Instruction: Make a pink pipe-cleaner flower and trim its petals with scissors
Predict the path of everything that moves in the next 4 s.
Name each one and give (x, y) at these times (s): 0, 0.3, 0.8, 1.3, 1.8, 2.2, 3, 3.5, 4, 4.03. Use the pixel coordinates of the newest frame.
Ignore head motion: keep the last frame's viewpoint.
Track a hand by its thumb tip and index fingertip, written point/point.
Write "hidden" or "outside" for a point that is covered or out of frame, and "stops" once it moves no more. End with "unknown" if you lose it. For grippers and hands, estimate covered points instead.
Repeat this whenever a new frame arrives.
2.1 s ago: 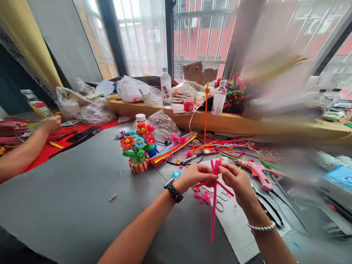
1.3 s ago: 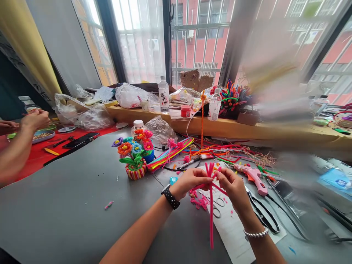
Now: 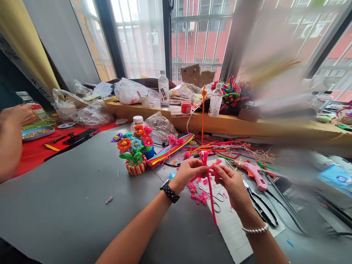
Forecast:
left hand: (212, 168)/(207, 171) (209, 166)/(207, 167) (213, 172)/(208, 174) (212, 169)/(205, 171) (212, 170)/(207, 172) (208, 169)/(209, 169) (210, 166)/(208, 168) (207, 165)/(206, 167) (213, 173)/(214, 173) (213, 173)/(214, 173)
right hand: (214, 167)/(212, 169) (210, 172)/(210, 176) (206, 176)/(210, 181) (207, 174)/(208, 178) (209, 173)/(210, 177) (209, 173)/(209, 178) (210, 171)/(209, 172) (217, 167)/(216, 168) (214, 169)/(212, 171) (214, 169)/(212, 171)

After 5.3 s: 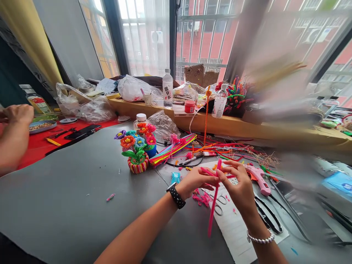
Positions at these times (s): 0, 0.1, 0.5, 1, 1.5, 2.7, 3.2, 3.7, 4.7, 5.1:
pink pipe-cleaner flower: (218, 177) (219, 176) (218, 175) (210, 166) (208, 167) (223, 171) (225, 170) (210, 177) (215, 173) (214, 174)
left hand: (222, 180)/(220, 180) (222, 180)/(219, 179) (219, 176)/(220, 176) (211, 164)/(210, 165) (212, 164)/(209, 165) (214, 170)/(218, 171) (218, 179)/(224, 176) (214, 168)/(213, 165) (210, 165)/(210, 163) (209, 163)/(210, 164)
right hand: (220, 172)/(220, 173) (220, 172)/(220, 174) (223, 170)/(222, 167) (217, 173)/(216, 174) (212, 176)/(212, 182) (222, 171)/(221, 172) (226, 168)/(226, 169) (210, 177)/(209, 179) (216, 174)/(214, 174) (214, 173)/(213, 176)

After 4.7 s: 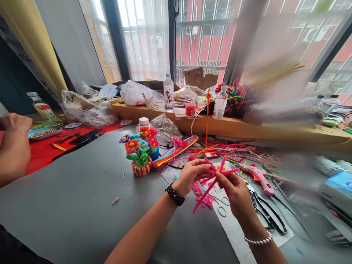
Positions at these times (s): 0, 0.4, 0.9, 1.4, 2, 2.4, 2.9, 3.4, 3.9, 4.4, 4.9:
pink pipe-cleaner flower: (217, 175) (217, 175) (213, 173) (214, 174) (215, 174) (212, 171) (214, 170) (211, 169) (212, 172) (221, 170) (223, 174)
left hand: (212, 166)/(212, 165) (211, 165)/(212, 165) (216, 170)/(215, 172) (218, 174)/(217, 178) (221, 172)/(219, 178) (217, 168)/(215, 172) (218, 167)/(216, 172) (215, 166)/(213, 170) (215, 168)/(213, 171) (220, 174)/(220, 173) (221, 177)/(221, 177)
right hand: (218, 175)/(216, 175) (216, 174)/(215, 177) (216, 178)/(213, 176) (224, 173)/(223, 172) (229, 168)/(229, 167) (225, 169)/(225, 168) (229, 169)/(229, 167) (215, 176)/(217, 190) (214, 175)/(210, 185) (222, 173)/(218, 173) (223, 175)/(221, 176)

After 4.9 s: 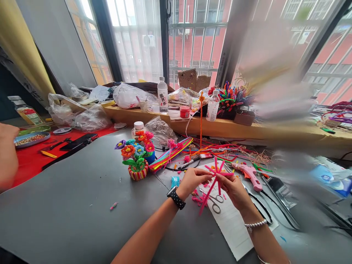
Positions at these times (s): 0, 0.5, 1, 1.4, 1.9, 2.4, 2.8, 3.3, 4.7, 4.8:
pink pipe-cleaner flower: (217, 175) (229, 170) (218, 172) (218, 174) (212, 175) (210, 174) (205, 167) (205, 170) (208, 173) (208, 173)
left hand: (214, 177)/(215, 177) (205, 174)/(209, 173) (210, 176)/(213, 178) (210, 177)/(210, 176) (214, 179)/(213, 176) (213, 173)/(213, 175) (205, 165)/(206, 167) (209, 168)/(207, 172) (211, 170)/(211, 174) (211, 171)/(210, 174)
right hand: (217, 175)/(215, 176) (228, 169)/(227, 171) (218, 173)/(218, 174) (216, 173)/(216, 173) (214, 175)/(210, 176) (211, 178)/(210, 178) (214, 178)/(214, 171) (212, 182)/(210, 182) (218, 175)/(218, 170) (218, 176)/(217, 171)

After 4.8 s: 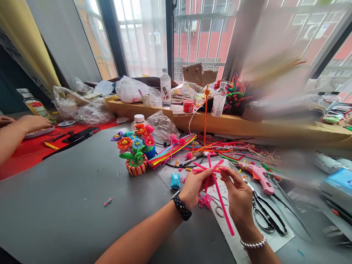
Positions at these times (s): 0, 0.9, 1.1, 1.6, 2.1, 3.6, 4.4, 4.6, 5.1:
right hand: (222, 175)/(222, 169) (220, 174)/(220, 172) (219, 177)/(216, 173) (219, 177)/(212, 173) (221, 175)/(217, 169) (217, 179)/(214, 175) (213, 176)/(214, 178) (214, 176)/(215, 180) (214, 176)/(215, 183)

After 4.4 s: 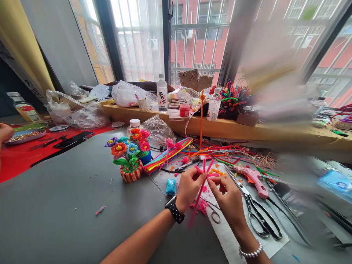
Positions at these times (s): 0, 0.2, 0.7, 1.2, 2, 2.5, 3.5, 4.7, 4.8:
right hand: (209, 181)/(210, 183) (210, 181)/(210, 184) (210, 181)/(211, 188) (210, 182)/(211, 177) (213, 182)/(210, 180) (211, 183)/(208, 181) (216, 178)/(213, 176) (220, 177)/(221, 174) (219, 178)/(221, 174)

